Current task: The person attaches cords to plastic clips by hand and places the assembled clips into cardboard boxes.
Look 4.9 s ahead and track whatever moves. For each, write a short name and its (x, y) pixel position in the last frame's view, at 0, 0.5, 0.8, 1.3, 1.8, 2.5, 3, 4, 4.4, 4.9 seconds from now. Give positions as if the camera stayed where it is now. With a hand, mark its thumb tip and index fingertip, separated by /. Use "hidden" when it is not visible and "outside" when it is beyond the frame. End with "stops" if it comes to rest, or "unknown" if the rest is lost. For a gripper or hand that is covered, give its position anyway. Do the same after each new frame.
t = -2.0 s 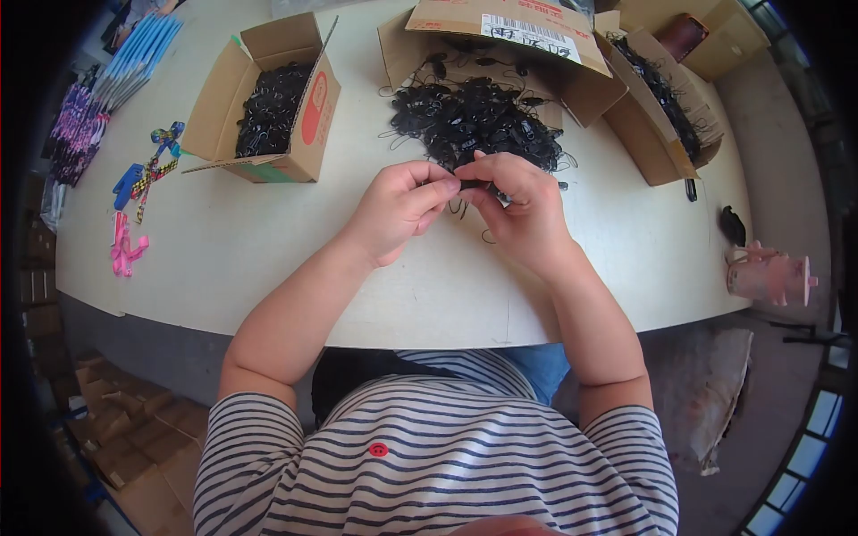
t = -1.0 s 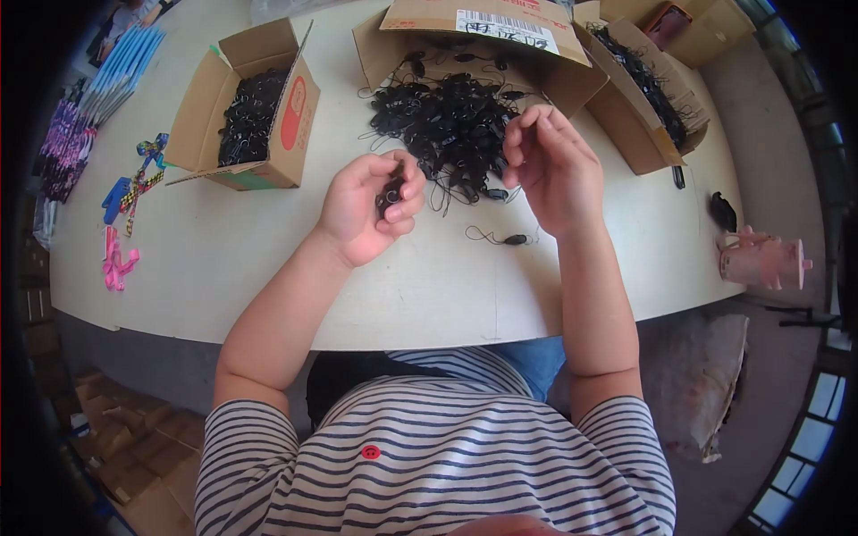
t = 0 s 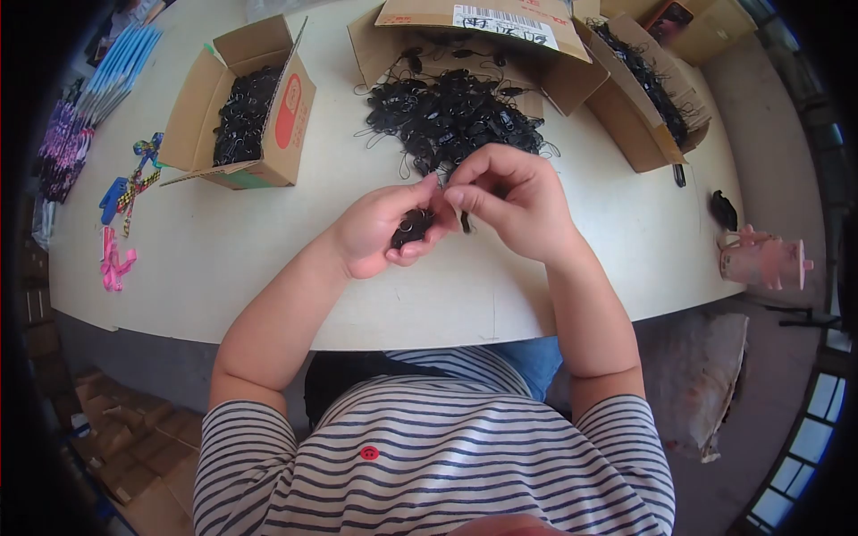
handful of black plastic clips: (412, 228) (414, 210) hidden hidden hidden hidden hidden hidden hidden hidden
black clip with cord: (465, 221) (455, 208) (445, 187) hidden hidden hidden hidden hidden (449, 187) (445, 176)
left hand: (431, 179)/(444, 219) (449, 210)/(452, 221) (440, 191)/(442, 194) (434, 192)/(435, 202) (436, 174)/(438, 184) (440, 182)/(439, 187) (437, 186)/(440, 191) (434, 180)/(433, 189) (437, 191)/(441, 202) (427, 175)/(433, 185)
right hand: (452, 195)/(459, 192) (462, 174)/(469, 168) (518, 145)/(554, 85) (331, 413)/(283, 411) (344, 422)/(305, 426) (348, 429)/(317, 435) (367, 465)/(339, 486) (660, 450)/(699, 480) (454, 205)/(439, 167) (455, 193)/(449, 166)

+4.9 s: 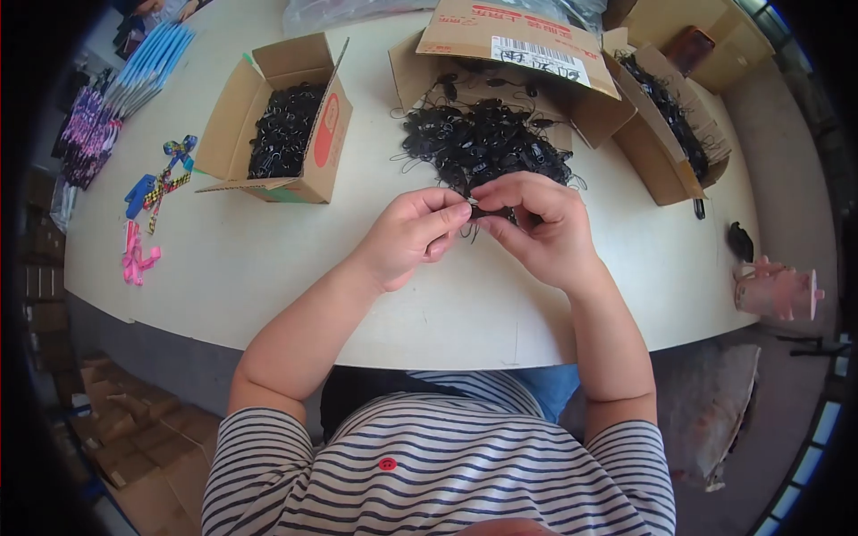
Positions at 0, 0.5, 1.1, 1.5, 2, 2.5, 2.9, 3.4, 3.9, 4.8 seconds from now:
handful of black plastic clips: hidden hidden hidden hidden hidden (417, 213) (425, 217) (438, 233) (436, 253) (433, 247)
black clip with cord: hidden hidden hidden hidden hidden (498, 222) (505, 214) (516, 236) (487, 217) (486, 211)
left hand: (463, 206)/(468, 216) (465, 205)/(472, 214) (462, 205)/(464, 216) (462, 206)/(466, 216) (458, 202)/(461, 210) (417, 175)/(425, 198) (431, 178)/(442, 195) (453, 193)/(473, 207) (469, 219)/(479, 220) (462, 209)/(471, 213)
right hand: (489, 225)/(485, 200) (485, 225)/(481, 197) (481, 225)/(479, 198) (480, 222)/(484, 207) (484, 213)/(512, 215) (597, 142)/(580, 149) (509, 225)/(510, 212) (517, 188)/(520, 201) (512, 181)/(514, 192) (481, 228)/(479, 197)

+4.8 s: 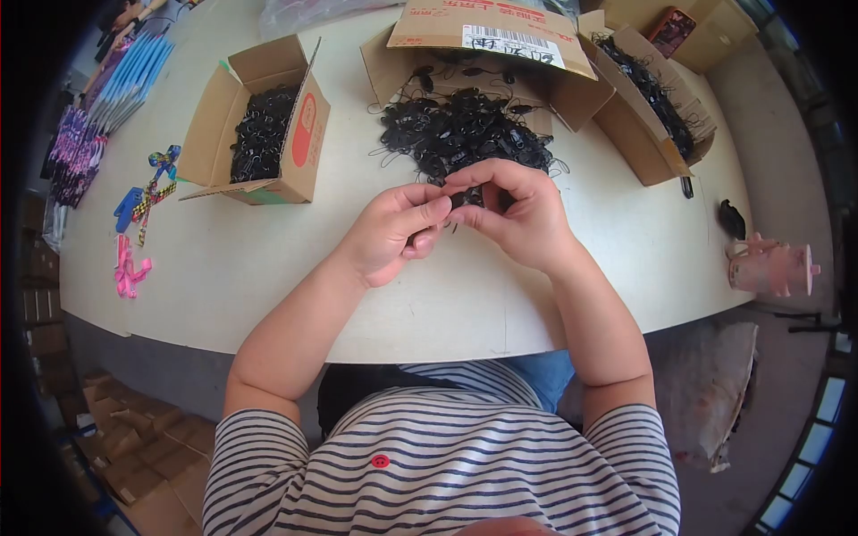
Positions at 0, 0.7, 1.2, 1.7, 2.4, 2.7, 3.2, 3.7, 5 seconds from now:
handful of black plastic clips: (413, 239) hidden hidden hidden (403, 219) (400, 208) (402, 211) (416, 224) (416, 240)
black clip with cord: (463, 198) (464, 198) (460, 196) (461, 197) (500, 165) (552, 166) hidden hidden hidden
black clip with cord: hidden hidden hidden hidden hidden hidden (483, 197) (461, 201) (457, 195)
right hand: (459, 216)/(455, 185) (458, 210)/(464, 194) (458, 212)/(457, 183) (459, 207)/(461, 195) (495, 172)/(500, 141) (568, 127)/(563, 140) (479, 209)/(491, 196) (480, 184)/(482, 189) (461, 196)/(465, 180)

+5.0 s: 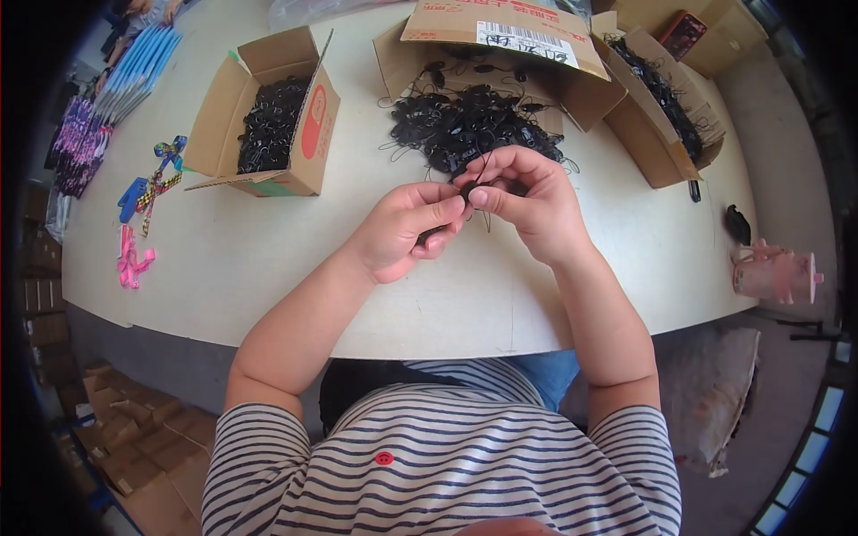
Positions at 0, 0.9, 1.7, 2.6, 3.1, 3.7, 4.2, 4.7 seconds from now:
black clip with cord: (469, 192) (469, 190) (467, 187) (469, 190) (469, 190) (468, 189) (469, 187) (528, 146)
left hand: (454, 197)/(462, 207) (453, 198)/(458, 203) (448, 195)/(459, 188) (448, 197)/(459, 186) (447, 199)/(457, 188) (447, 194)/(459, 189) (448, 195)/(461, 187) (442, 189)/(446, 196)
right hand: (473, 193)/(477, 176) (467, 194)/(469, 182) (467, 189)/(466, 172) (465, 195)/(467, 180) (464, 197)/(467, 181) (465, 196)/(468, 179) (465, 194)/(468, 179) (528, 149)/(532, 132)

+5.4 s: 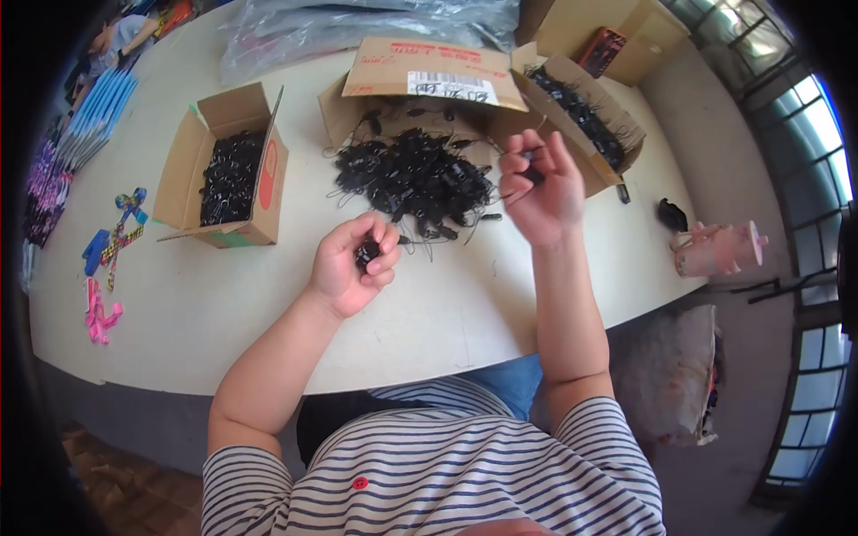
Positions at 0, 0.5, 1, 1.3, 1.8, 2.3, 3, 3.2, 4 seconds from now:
handful of black plastic clips: (366, 253) (364, 251) (362, 249) (337, 237) (340, 236) (372, 250) (370, 257) (370, 260) (354, 245)
black clip with cord: (405, 240) (405, 240) (405, 240) (391, 240) (402, 220) (393, 227) (402, 227) (402, 227) (436, 191)
left hand: (367, 218)/(370, 237) (366, 215)/(368, 235) (361, 210)/(374, 223) (329, 201)/(341, 207) (332, 196)/(347, 210) (372, 209)/(393, 231) (385, 225)/(392, 231) (385, 227)/(391, 232) (363, 216)/(368, 224)
right hand: (563, 134)/(534, 134) (608, 76)/(608, 82) (454, 226)/(443, 217) (407, 243)/(404, 233) (406, 230)/(407, 212) (404, 234)/(402, 216) (408, 232)/(401, 210) (407, 231)/(401, 211) (433, 196)/(437, 178)

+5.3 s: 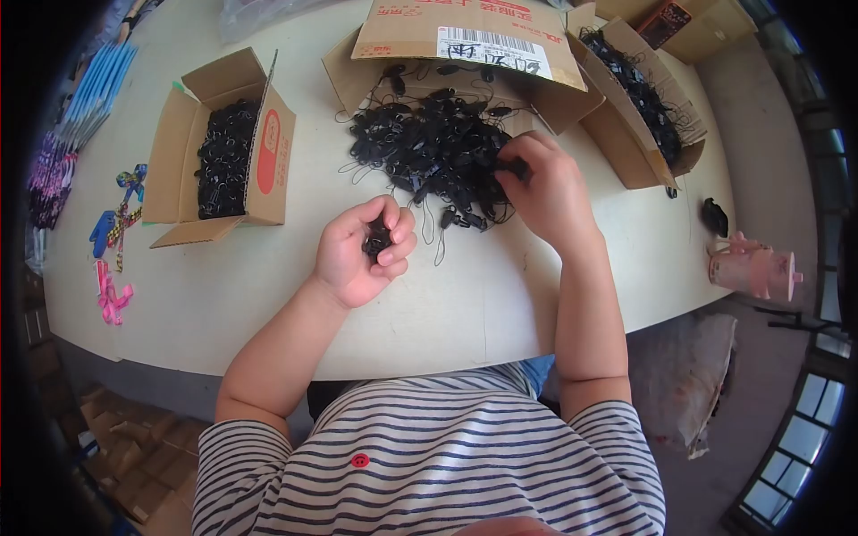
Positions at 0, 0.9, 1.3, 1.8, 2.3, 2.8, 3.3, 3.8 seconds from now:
black clip with cord: (515, 167) (437, 221) (433, 217) (431, 216) (428, 216) (425, 219) (417, 212) (408, 213)
left hand: (378, 198)/(382, 224) (414, 221)/(421, 228) (411, 220)/(419, 224) (409, 219)/(418, 222) (408, 218)/(419, 223) (410, 220)/(419, 226) (401, 214)/(409, 223) (390, 211)/(399, 217)
right hand: (511, 175)/(509, 159) (450, 231)/(442, 206) (438, 233)/(433, 205) (429, 229)/(425, 198) (431, 228)/(425, 207) (428, 229)/(429, 219) (664, 131)/(680, 116) (616, 133)/(621, 121)

